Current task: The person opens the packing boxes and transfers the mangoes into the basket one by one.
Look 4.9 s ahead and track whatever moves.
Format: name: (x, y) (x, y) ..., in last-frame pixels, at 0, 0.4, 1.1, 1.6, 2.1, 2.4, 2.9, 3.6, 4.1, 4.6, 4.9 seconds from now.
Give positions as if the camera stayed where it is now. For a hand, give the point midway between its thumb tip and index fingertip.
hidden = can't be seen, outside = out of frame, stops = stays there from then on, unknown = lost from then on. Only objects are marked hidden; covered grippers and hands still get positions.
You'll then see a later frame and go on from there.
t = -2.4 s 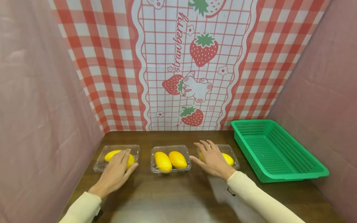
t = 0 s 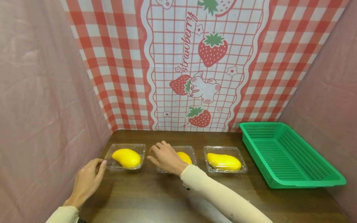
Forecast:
left hand: (109, 161) (105, 161) (99, 165) (103, 166) (107, 166) stops
right hand: (153, 155) (146, 159) (132, 165) (119, 167) (114, 166) (115, 167) (111, 167) (107, 169) (105, 165) (106, 163) (109, 165)

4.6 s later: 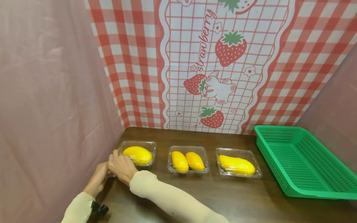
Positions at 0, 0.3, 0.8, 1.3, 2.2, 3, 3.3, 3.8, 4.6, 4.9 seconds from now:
right hand: (119, 159) (121, 162) (135, 162) (144, 163) (146, 161) (146, 152) (145, 144) (152, 132) (160, 134) (163, 139)

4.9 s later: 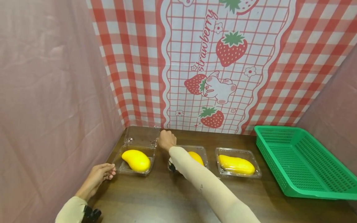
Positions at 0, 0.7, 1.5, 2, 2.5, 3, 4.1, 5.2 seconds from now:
large yellow mango: (137, 160) (137, 160) (137, 160) (137, 160) (136, 161) (136, 161) (133, 155) (148, 147)
right hand: (164, 139) (162, 145) (163, 142) (144, 157) (142, 166) (140, 166) (142, 160) (156, 151)

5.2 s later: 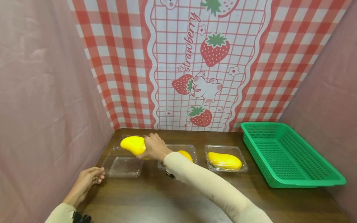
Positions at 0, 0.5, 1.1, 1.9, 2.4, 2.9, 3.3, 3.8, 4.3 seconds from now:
large yellow mango: (136, 146) (142, 144) (149, 140) (159, 138) (165, 137) (173, 137) (180, 136) (191, 134) (199, 134)
right hand: (146, 151) (152, 148) (160, 145) (168, 144) (174, 142) (181, 143) (188, 141) (198, 138) (205, 140)

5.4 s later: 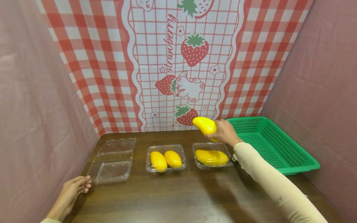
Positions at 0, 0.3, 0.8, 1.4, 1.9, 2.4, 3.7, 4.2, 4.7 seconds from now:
large yellow mango: (206, 127) (213, 124) (226, 121) (241, 121) (254, 125) (263, 132) hidden hidden (271, 149)
right hand: (213, 133) (219, 130) (231, 126) (245, 127) (257, 130) (266, 136) unknown

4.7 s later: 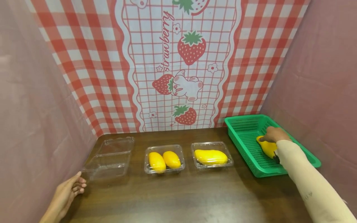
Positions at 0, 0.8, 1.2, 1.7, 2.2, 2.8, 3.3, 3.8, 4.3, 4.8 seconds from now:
left hand: (89, 176) (108, 183) (119, 181) (131, 178) (141, 176) (148, 174) (150, 172) (151, 172) (149, 173) (148, 173)
right hand: (266, 137) (229, 133) (209, 140) (187, 149) (171, 161) (157, 172) (153, 173) (152, 170) (149, 172) (150, 168)

